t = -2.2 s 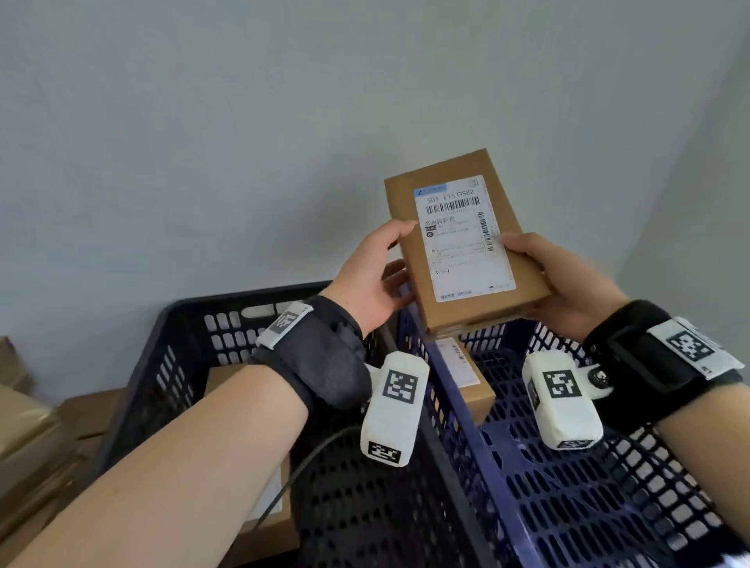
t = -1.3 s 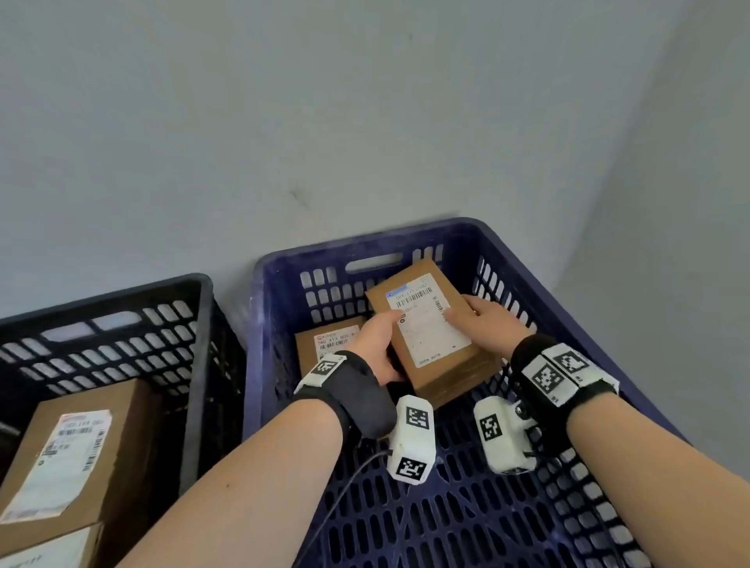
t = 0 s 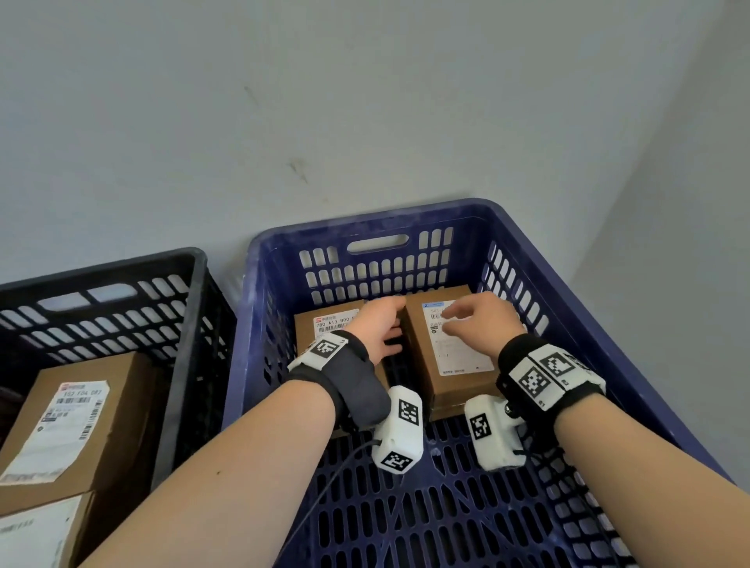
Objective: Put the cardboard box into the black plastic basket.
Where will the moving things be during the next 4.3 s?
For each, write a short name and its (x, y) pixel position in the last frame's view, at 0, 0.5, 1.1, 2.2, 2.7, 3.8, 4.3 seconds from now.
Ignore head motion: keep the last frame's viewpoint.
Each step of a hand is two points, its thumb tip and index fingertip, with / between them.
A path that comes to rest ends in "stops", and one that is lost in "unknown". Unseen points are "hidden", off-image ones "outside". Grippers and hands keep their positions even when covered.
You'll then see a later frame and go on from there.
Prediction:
left hand: (406, 302)/(401, 307) (254, 193)/(269, 190) outside outside outside outside outside
right hand: (442, 323)/(441, 311) (326, 246)/(316, 239) outside outside outside outside outside

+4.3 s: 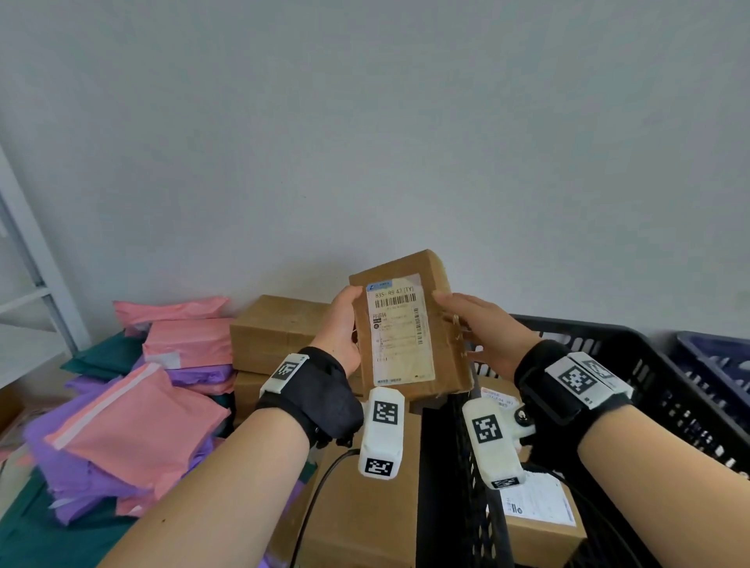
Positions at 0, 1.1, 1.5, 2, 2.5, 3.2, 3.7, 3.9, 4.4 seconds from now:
taped cardboard box with yellowed label: (408, 329) (409, 331) (430, 329) (546, 327) (651, 360) (601, 435) (591, 429) stops
left hand: (366, 289)/(378, 303) (369, 278)/(377, 287) (389, 268)/(399, 282) (498, 290)/(515, 312) (603, 323)/(609, 340) (578, 406)/(582, 420) (559, 397)/(566, 411) (568, 401)/(559, 418) (571, 395)/(553, 412)
right hand: (428, 293)/(434, 302) (440, 318)/(434, 313) (468, 315)/(463, 319) (588, 306)/(572, 320) (689, 338)/(670, 358) (607, 438)/(597, 413) (609, 440)/(587, 420) (613, 456)/(604, 440) (624, 461)/(612, 445)

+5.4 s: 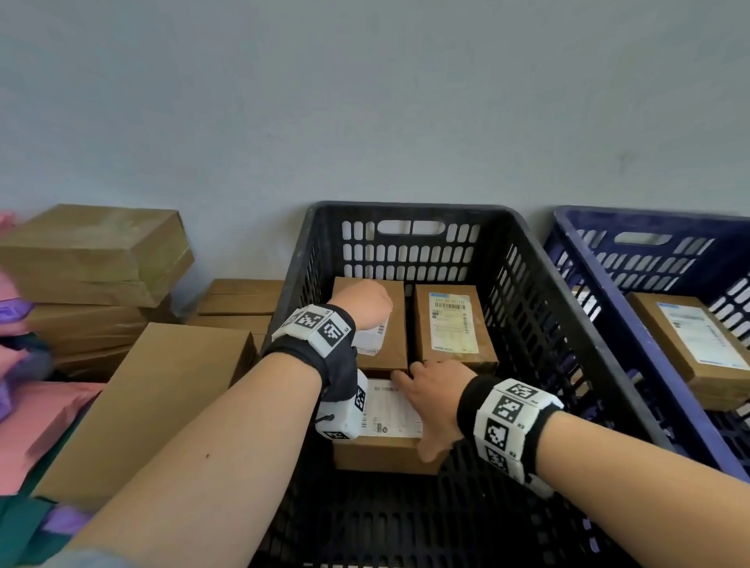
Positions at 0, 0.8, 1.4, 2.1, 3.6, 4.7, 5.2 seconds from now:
small cardboard box with wide white label: (390, 424) (457, 406) (454, 395) stops
large cardboard box with yellow-logo label: (152, 404) (152, 404) (152, 404) (152, 404) (152, 404) (102, 346) (70, 298)
left hand: (380, 304)/(381, 321) (403, 359)/(420, 347) (406, 349)/(416, 333) (390, 371)/(394, 336) (65, 286)/(75, 275) (121, 269)/(141, 282) (12, 202)/(123, 252)
right hand: (418, 453)/(397, 372) (470, 419)/(456, 362) (468, 408)/(445, 349) (442, 385)/(445, 332) (181, 281)/(164, 275) (151, 301)/(187, 314) (83, 272)/(191, 194)

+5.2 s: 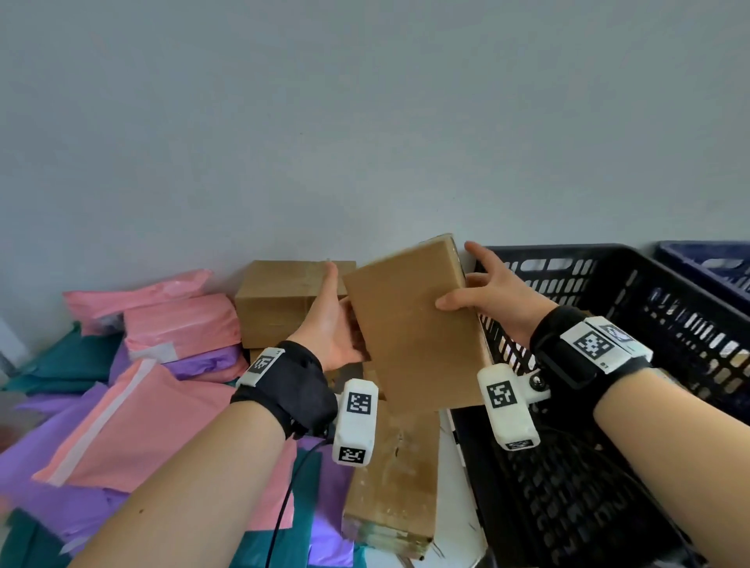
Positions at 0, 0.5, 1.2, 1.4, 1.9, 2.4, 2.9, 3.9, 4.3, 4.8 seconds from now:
large cardboard box with yellow-logo label: (416, 328) (423, 309) (435, 310) (422, 327) (437, 311) (440, 316) (457, 364) (423, 271) (422, 275) (432, 264)
left hand: (332, 257)/(385, 294) (352, 263)/(385, 298) (380, 269)/(393, 276) (376, 273)/(390, 301) (399, 311)/(388, 298) (396, 248)/(349, 224) (442, 359)/(452, 277) (391, 263)/(403, 260) (392, 265)/(400, 260) (402, 246)/(411, 250)
right hand: (430, 306)/(460, 245) (448, 330)/(445, 221) (476, 250)/(463, 265) (464, 288)/(455, 288) (455, 301)/(455, 296) (457, 321)/(463, 258) (465, 356)/(442, 289) (477, 243)/(457, 246) (472, 249)/(460, 244) (479, 255)/(469, 242)

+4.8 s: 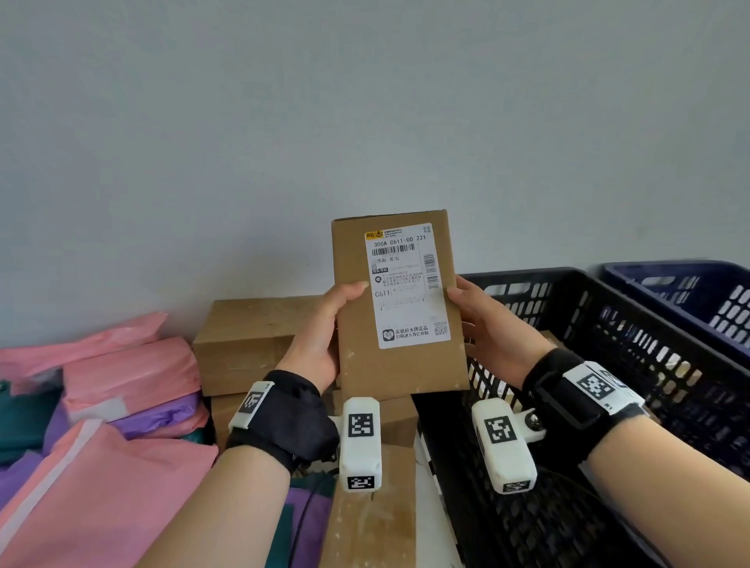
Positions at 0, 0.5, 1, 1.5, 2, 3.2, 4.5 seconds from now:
large cardboard box with yellow-logo label: (398, 305) (547, 259) (557, 315) (528, 335) (519, 333) (518, 326) (518, 326)
cardboard box with shiny tape and yellow-logo label: (255, 342) (255, 342) (255, 342) (255, 342) (255, 342) (255, 342) (278, 344)
left hand: (367, 285)/(377, 288) (503, 242)/(502, 256) (525, 301)/(533, 305) (494, 323)/(493, 325) (488, 315)/(479, 314) (432, 259)/(435, 246) (216, 324)/(195, 312)
right hand: (443, 293)/(433, 277) (598, 266)/(570, 266) (583, 309)/(570, 303) (563, 366)/(535, 321) (551, 379)/(530, 319) (510, 278)/(501, 267) (297, 320)/(311, 345)

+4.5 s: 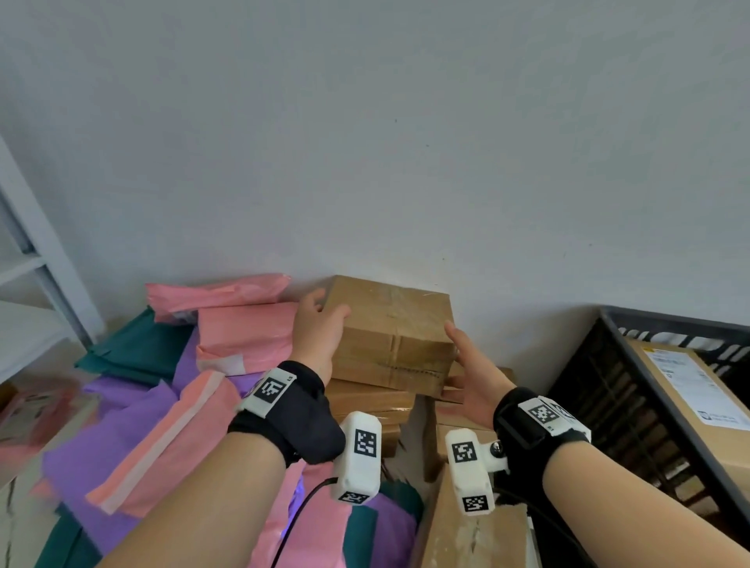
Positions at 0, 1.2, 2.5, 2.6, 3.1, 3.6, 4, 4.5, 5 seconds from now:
cardboard box with shiny tape and yellow-logo label: (388, 334) (519, 318) (510, 379) (510, 361) (502, 333) (488, 338) (498, 333) (622, 316) outside
left hand: (344, 307)/(323, 286) (474, 351)/(535, 258) (577, 378)/(576, 281) (579, 276)/(526, 204) (509, 296)/(506, 288) (492, 304)/(501, 292) (504, 287)/(516, 292) (622, 267)/(671, 284) outside
right hand: (434, 325)/(430, 350) (613, 299)/(574, 346) (558, 413)/(556, 289) (564, 393)/(579, 288) (563, 374)/(542, 320) (552, 375)/(534, 314) (563, 358)/(543, 312) outside/(727, 315) outside

